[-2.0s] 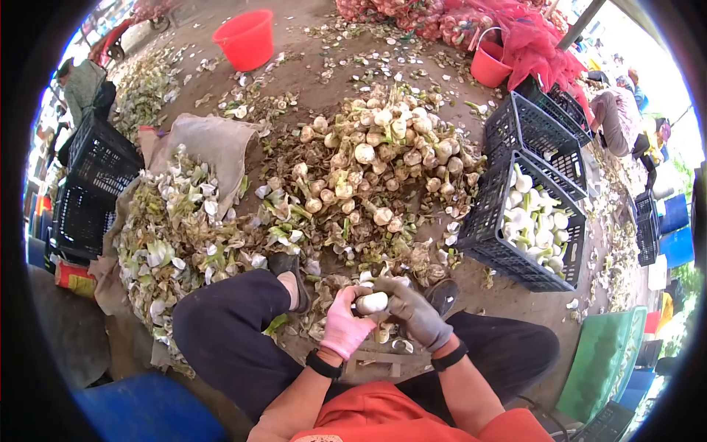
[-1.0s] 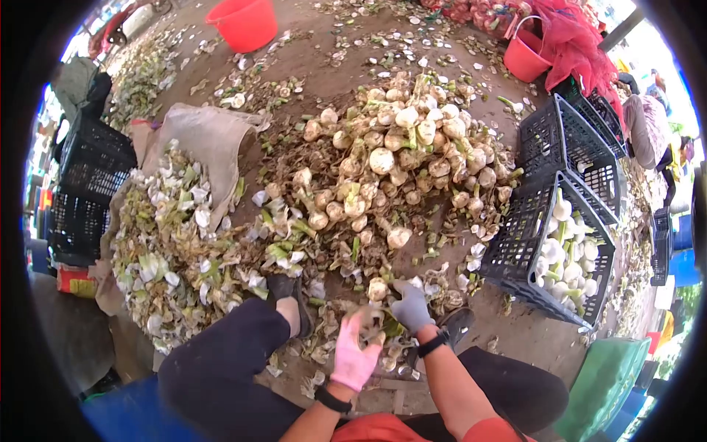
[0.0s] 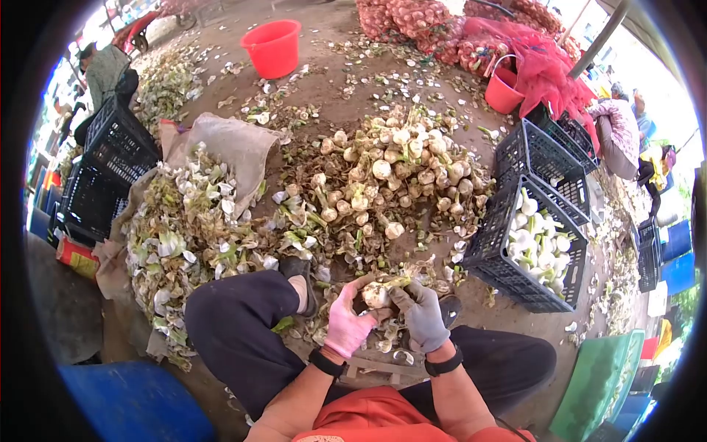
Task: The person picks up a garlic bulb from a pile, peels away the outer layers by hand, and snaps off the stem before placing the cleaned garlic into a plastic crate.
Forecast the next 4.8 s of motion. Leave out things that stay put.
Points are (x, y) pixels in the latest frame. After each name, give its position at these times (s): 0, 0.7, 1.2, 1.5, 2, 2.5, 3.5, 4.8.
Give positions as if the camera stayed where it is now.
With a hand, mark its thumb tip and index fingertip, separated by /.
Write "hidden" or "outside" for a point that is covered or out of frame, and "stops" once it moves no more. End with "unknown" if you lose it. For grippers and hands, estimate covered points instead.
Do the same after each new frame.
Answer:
garlic bulb: (376, 295) (372, 298) (389, 302) (386, 301) (392, 323) (382, 308) (543, 183) hidden
garlic bulb: (393, 230) (393, 230) (393, 230) (393, 230) (393, 230) (393, 230) (393, 230) (374, 295)
left hand: (391, 312)/(375, 279) (386, 308)/(373, 284) (394, 319)/(387, 287) (385, 306)/(388, 290) (383, 315)/(392, 301) (396, 320)/(378, 277) (385, 298)/(374, 278) (383, 308)/(371, 278)
right hand: (392, 291)/(385, 286) (400, 299)/(398, 291) (409, 298)/(408, 275) (404, 301)/(402, 291) (393, 308)/(396, 304) (394, 303)/(393, 291) (521, 199)/(519, 191) (393, 290)/(390, 281)

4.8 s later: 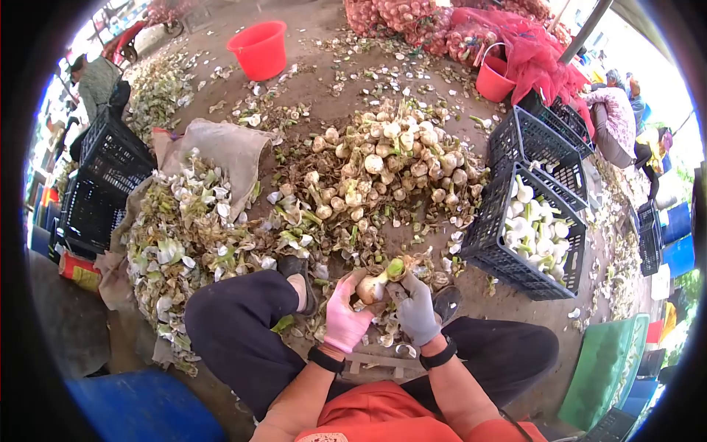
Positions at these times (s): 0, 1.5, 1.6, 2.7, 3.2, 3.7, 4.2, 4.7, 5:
garlic bulb: (371, 290) (381, 300) (380, 300) (423, 279) hidden hidden hidden hidden hidden
garlic bulb: hidden hidden hidden hidden hidden (364, 245) (379, 281) (379, 286) (378, 290)
left hand: (379, 302)/(366, 273) (379, 305)/(384, 285) (377, 303)/(383, 284) (390, 300)/(370, 271) (376, 283)/(366, 269) (367, 281)/(351, 255) (383, 295)/(376, 267) (386, 302)/(373, 272) (353, 273)/(385, 283)
right hand: (388, 283)/(385, 275) (401, 300)/(400, 288) (401, 299)/(401, 290) (437, 268)/(421, 263) (361, 202)/(366, 188) (372, 240)/(371, 233) (390, 269)/(386, 256) (397, 286)/(395, 264) (407, 292)/(398, 275)

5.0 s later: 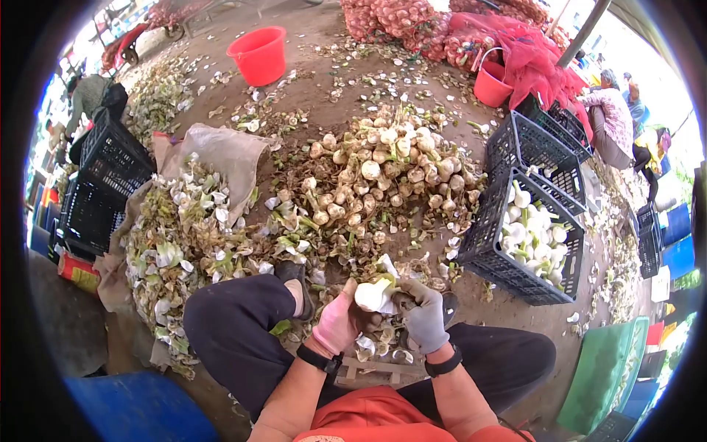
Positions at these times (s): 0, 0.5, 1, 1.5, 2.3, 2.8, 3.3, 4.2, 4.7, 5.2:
garlic bulb: (372, 296) (372, 299) (375, 302) (371, 296) (354, 269) (361, 294) (360, 301) (370, 324) stops
garlic bulb: (379, 236) (379, 236) (379, 236) (379, 236) (368, 245) (379, 284) (376, 290) (381, 302) (375, 298) (382, 298)
left hand: (347, 279)/(379, 289) (379, 309)/(373, 287) (373, 303)/(381, 287) (354, 289)/(365, 280) (356, 269)/(356, 260) (379, 298)/(372, 275) (378, 304)/(368, 280) (355, 287)/(386, 294) (363, 303)/(373, 292) (369, 308)/(386, 292)
right hand: (402, 298)/(393, 281) (403, 299)/(390, 282) (397, 282)/(391, 272) (422, 293)/(417, 283) (380, 244)/(376, 240) (390, 274)/(387, 266) (386, 285)/(377, 280) (401, 299)/(387, 292) (399, 304)/(387, 298) (404, 285)/(398, 276)

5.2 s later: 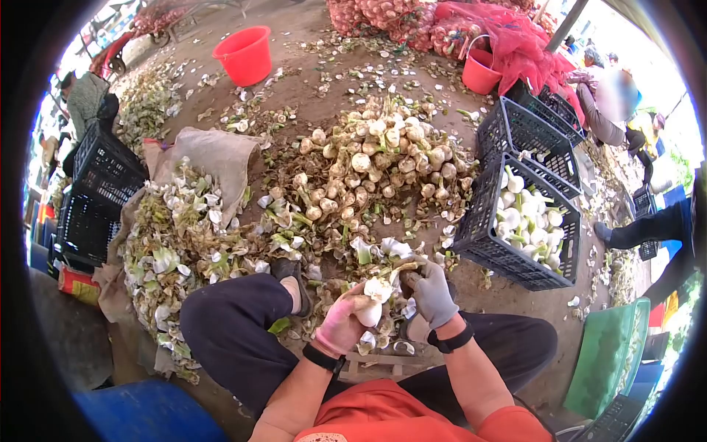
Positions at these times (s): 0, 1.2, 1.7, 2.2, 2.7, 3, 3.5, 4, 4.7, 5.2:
garlic bulb: (369, 313) (358, 302) (355, 304) (366, 323) (354, 303) (349, 309) (368, 326) (365, 338) (350, 326) (344, 324)
garlic bulb: (378, 290) (369, 286) (367, 289) (386, 309) (374, 298) (370, 301) (405, 339) (393, 346) (368, 334) (357, 377)
left hand: (364, 300)/(380, 283) (369, 300)/(371, 285) (377, 303)/(374, 290) (368, 314)/(379, 294) (371, 307)/(373, 286) (372, 307)/(370, 290) (387, 338)/(395, 317) (366, 336)/(375, 307) (372, 336)/(368, 312) (372, 332)/(367, 308)
right hand: (399, 275)/(392, 267) (397, 288)/(394, 275) (398, 292)/(394, 279) (395, 294)/(394, 283) (394, 296)/(392, 278) (394, 301)/(392, 290) (405, 304)/(404, 294) (406, 288)/(402, 278) (392, 325)/(385, 317) (383, 332)/(376, 315)

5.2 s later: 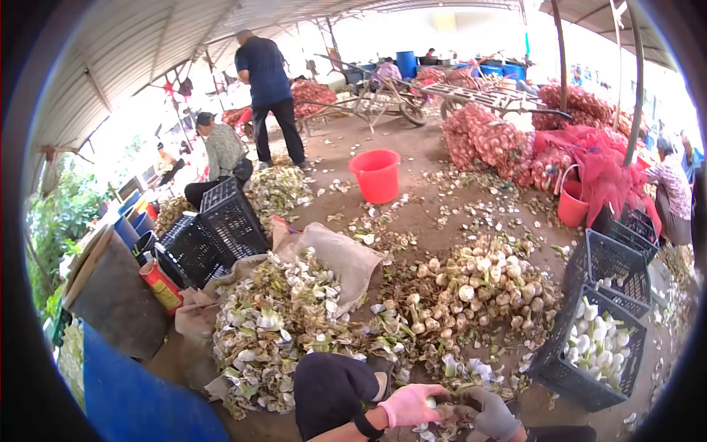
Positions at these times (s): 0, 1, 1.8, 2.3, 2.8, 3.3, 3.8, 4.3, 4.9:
garlic bulb: (430, 402) (449, 404) (462, 405) (465, 397) (468, 393) (458, 375) (470, 368) (590, 274) hidden
garlic bulb: (445, 410) (472, 408) (483, 405) (489, 392) (477, 378) (474, 373) (475, 356) (600, 280) hidden
left hand: (449, 410)/(450, 395) (466, 416)/(469, 390) (473, 417)/(482, 394) (483, 406)/(484, 380) (477, 383)/(482, 370) (473, 387)/(475, 362) (478, 363)/(478, 348) (498, 354)/(499, 327) (483, 359)/(490, 344)
right hand: (458, 409)/(456, 397) (493, 394)/(489, 392) (489, 411)/(493, 395) (503, 392)/(502, 390) (516, 381)/(513, 374) (483, 381)/(486, 375) (494, 379)/(491, 364) (590, 287)/(584, 285) (507, 326)/(510, 324)

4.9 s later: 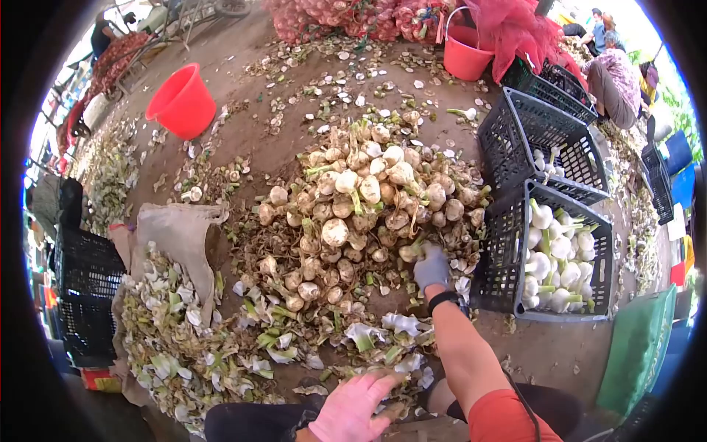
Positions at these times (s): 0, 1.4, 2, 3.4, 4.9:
garlic bulb: (410, 252) (386, 437) (404, 437) (382, 434) (331, 396)
left hand: (394, 408)/(397, 381) (350, 423)/(400, 416) outside/(407, 408) outside/(393, 417) (357, 392)/(331, 363)
right hand: (419, 256)/(422, 249) (434, 435)/(428, 424) (443, 422)/(444, 400) (406, 432)/(402, 430) (361, 364)/(353, 351)

